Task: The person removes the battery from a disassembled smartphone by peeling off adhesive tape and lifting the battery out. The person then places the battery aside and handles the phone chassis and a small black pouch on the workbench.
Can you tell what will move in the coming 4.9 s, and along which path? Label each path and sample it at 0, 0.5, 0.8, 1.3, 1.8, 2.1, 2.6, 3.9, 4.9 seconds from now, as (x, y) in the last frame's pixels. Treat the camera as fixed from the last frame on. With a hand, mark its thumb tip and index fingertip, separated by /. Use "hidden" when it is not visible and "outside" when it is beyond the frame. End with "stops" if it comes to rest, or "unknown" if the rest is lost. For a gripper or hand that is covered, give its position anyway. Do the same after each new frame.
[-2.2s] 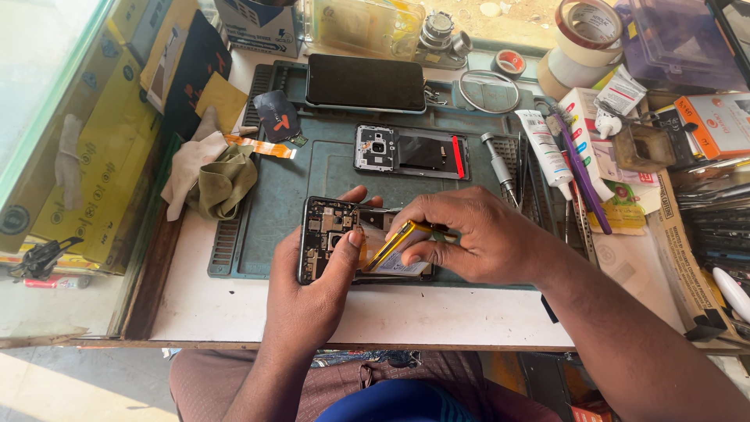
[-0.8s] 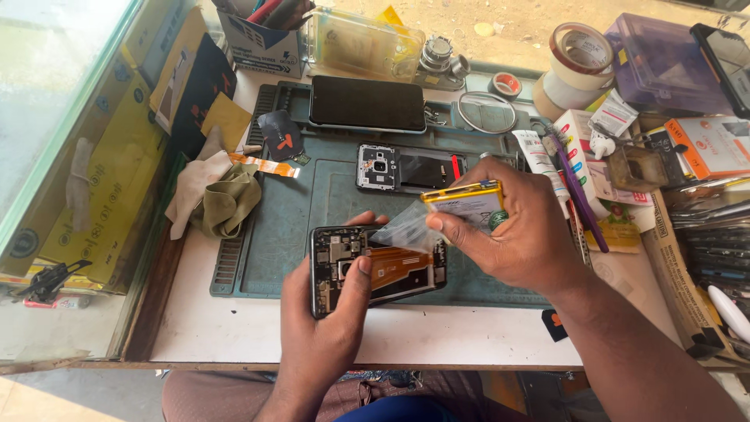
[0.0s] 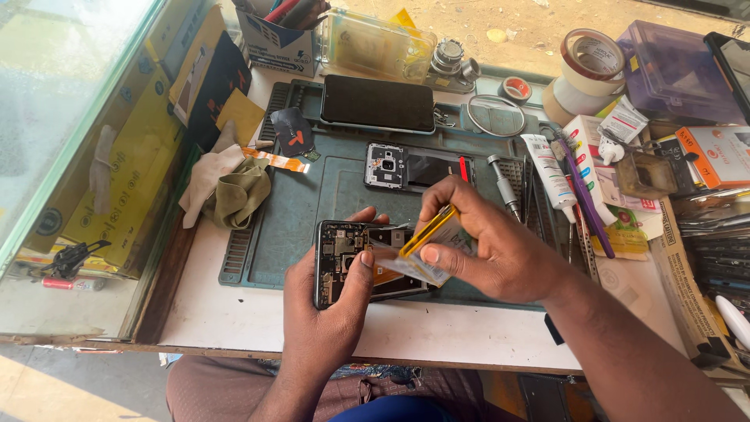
yellow-edged phone battery: (436, 241) (442, 241) (450, 240) (475, 221) (630, 132) (563, 179) (528, 186) (504, 172) (531, 215)
open phone chassis with orange flex cable: (377, 263) (385, 267) (389, 275) (400, 277) (366, 276) (376, 250) (372, 250) stops
left hand: (370, 254)/(374, 217) (377, 256)/(383, 225) (378, 264)/(385, 233) (390, 270)/(396, 232) (345, 241)/(354, 205) (370, 236)/(371, 206) (376, 264)/(316, 219) (428, 168)/(411, 178) (493, 213)/(478, 211)
right hand: (422, 262)/(424, 222) (411, 272)/(430, 215) (419, 267)/(438, 216) (443, 250)/(466, 207) (595, 112)/(607, 99) (552, 180)/(550, 151) (517, 181)/(519, 150) (504, 156)/(499, 134) (526, 193)/(493, 183)

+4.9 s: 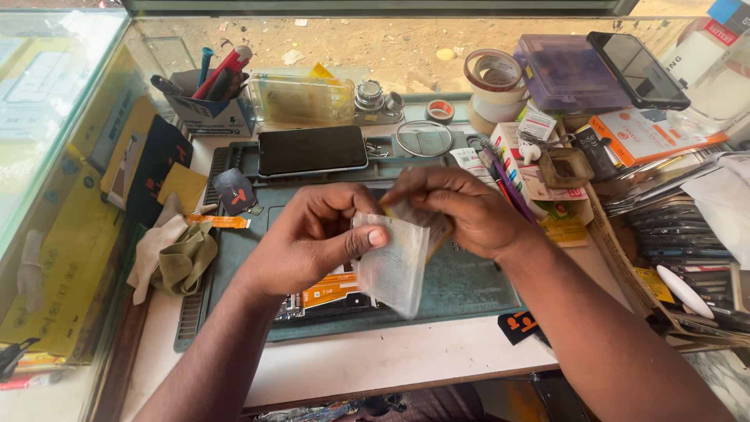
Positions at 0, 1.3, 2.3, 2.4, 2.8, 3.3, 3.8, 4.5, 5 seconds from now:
yellow-edged phone battery: (424, 229) (421, 173) (386, 181) (385, 181) (400, 176) (372, 176) (368, 181) stops
left hand: (381, 235)/(373, 235) (314, 161)/(302, 175) (355, 184)/(358, 175) (345, 183)/(353, 176) (317, 168)/(320, 153) (320, 183)/(323, 162) (330, 174)/(328, 162) (324, 170)/(337, 166) (328, 171)/(344, 169)
right hand: (422, 209)/(393, 205) (392, 191)/(403, 182) (377, 211)/(365, 176) (371, 210)/(357, 177) (393, 187)/(391, 140) (383, 182)/(385, 127) (376, 186)/(391, 125) (370, 189)/(380, 133) (371, 190)/(380, 133)

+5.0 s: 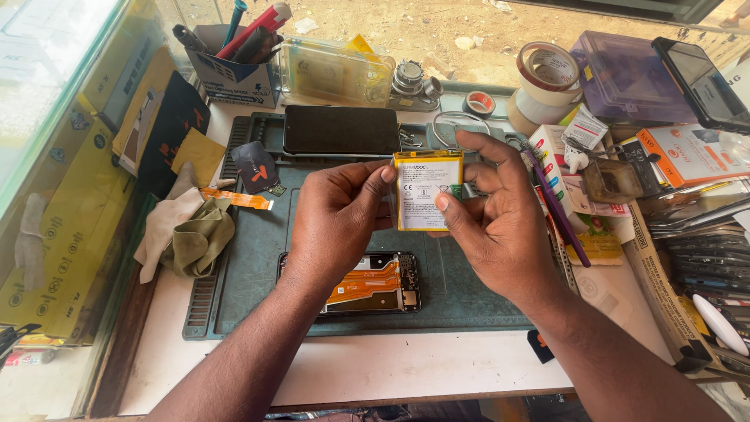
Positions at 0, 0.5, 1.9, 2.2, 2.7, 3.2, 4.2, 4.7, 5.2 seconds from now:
yellow-edged phone battery: (429, 191) (428, 194) (436, 189) (432, 189) (433, 187) (434, 189) (425, 189) (404, 178) (405, 185)
left hand: (390, 171)/(402, 170) (392, 176)/(399, 173) (390, 175)/(403, 173) (389, 174)/(401, 167) (395, 177)/(406, 166) (387, 175)/(406, 170) (401, 183)/(403, 191) (379, 167)/(381, 174) (378, 170)/(392, 175)
right hand: (440, 200)/(462, 136) (439, 202)/(461, 138) (446, 196)/(470, 132) (443, 197)/(467, 134) (444, 196)/(469, 132) (444, 196)/(468, 135) (435, 202)/(461, 135) (442, 207)/(467, 138) (444, 224)/(438, 184)

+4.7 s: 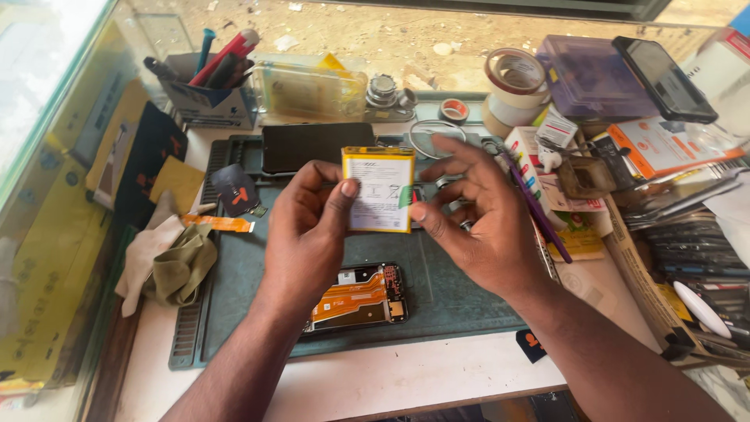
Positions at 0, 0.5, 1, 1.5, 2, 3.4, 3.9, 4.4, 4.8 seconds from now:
yellow-edged phone battery: (379, 190) (378, 197) (380, 203) (391, 208) (385, 195) (381, 208) (375, 201) (373, 199) (380, 203)
left hand: (353, 181)/(356, 187) (350, 184)/(366, 188) (352, 185)/(368, 190) (364, 194)/(372, 196) (357, 186)/(364, 188) (366, 209)/(381, 206) (365, 196)/(380, 187) (363, 198)/(370, 187) (373, 202)/(382, 196)
right hand: (417, 215)/(435, 146) (419, 232)/(412, 193) (426, 224)/(425, 210) (429, 219)/(418, 204) (443, 211)/(437, 204) (438, 223)/(437, 221) (433, 229)/(438, 225) (420, 255)/(413, 193) (424, 223)/(425, 211)

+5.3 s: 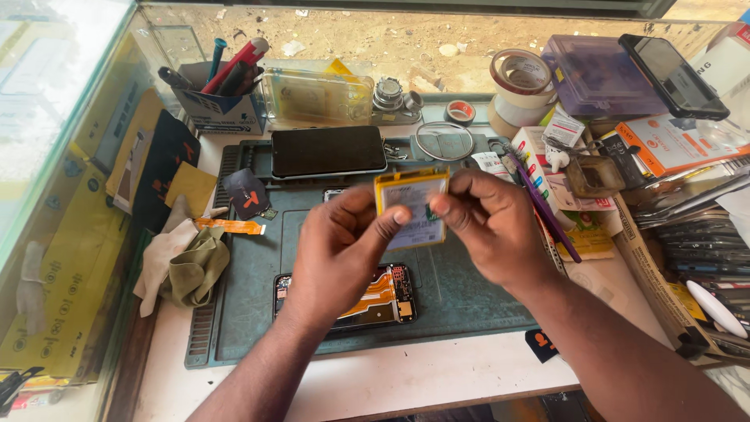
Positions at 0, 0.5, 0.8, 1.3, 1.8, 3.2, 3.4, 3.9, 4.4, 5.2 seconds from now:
yellow-edged phone battery: (411, 209) (407, 205) (86, 278) outside outside outside outside outside outside (447, 202)
left hand: (397, 213)/(404, 195) (385, 199)/(369, 198) (78, 339)/(45, 261) outside outside outside outside outside outside (438, 218)/(408, 210)
right hand: (436, 206)/(439, 214) (439, 216)/(428, 219) (442, 231)/(422, 204) (411, 258)/(407, 239) (408, 267)/(404, 251) (402, 293)/(395, 276) (403, 293)/(398, 275) (397, 296)/(391, 281) (395, 300)/(394, 286) (460, 209)/(456, 202)

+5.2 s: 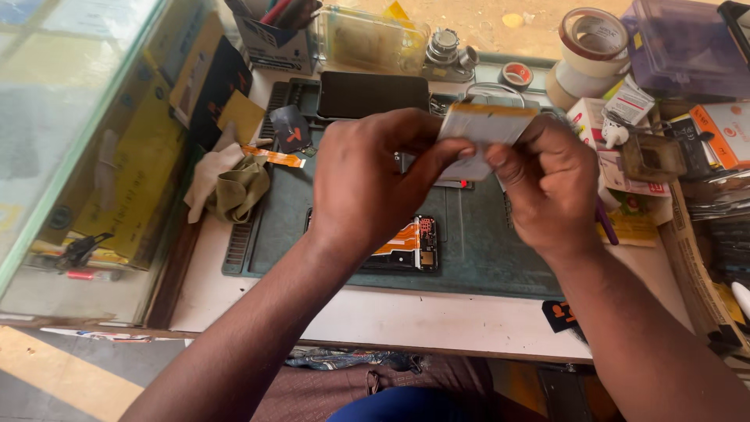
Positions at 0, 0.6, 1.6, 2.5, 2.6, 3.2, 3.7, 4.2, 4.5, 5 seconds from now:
yellow-edged phone battery: (483, 141) (488, 114) (363, 136) (367, 142) (368, 142) (362, 139) stops
open phone chassis with orange flex cable: (375, 241) (375, 241) (375, 241) (375, 241) (375, 241) (364, 229) (371, 217) stops
left hand: (471, 150)/(442, 142) (409, 97)/(392, 64) (361, 167)/(360, 94) (363, 169)/(368, 104) (361, 169)/(367, 106) (352, 148)/(345, 108) (350, 188)/(342, 186) (347, 183)/(340, 179) (347, 183)/(338, 182) (344, 186)/(333, 187)
right hand: (495, 156)/(492, 150) (495, 126)/(502, 123) (413, 152)/(418, 129) (411, 276)/(387, 192) (405, 274)/(386, 192) (404, 264)/(390, 191) (408, 248)/(395, 177) (411, 250)/(403, 181) stops

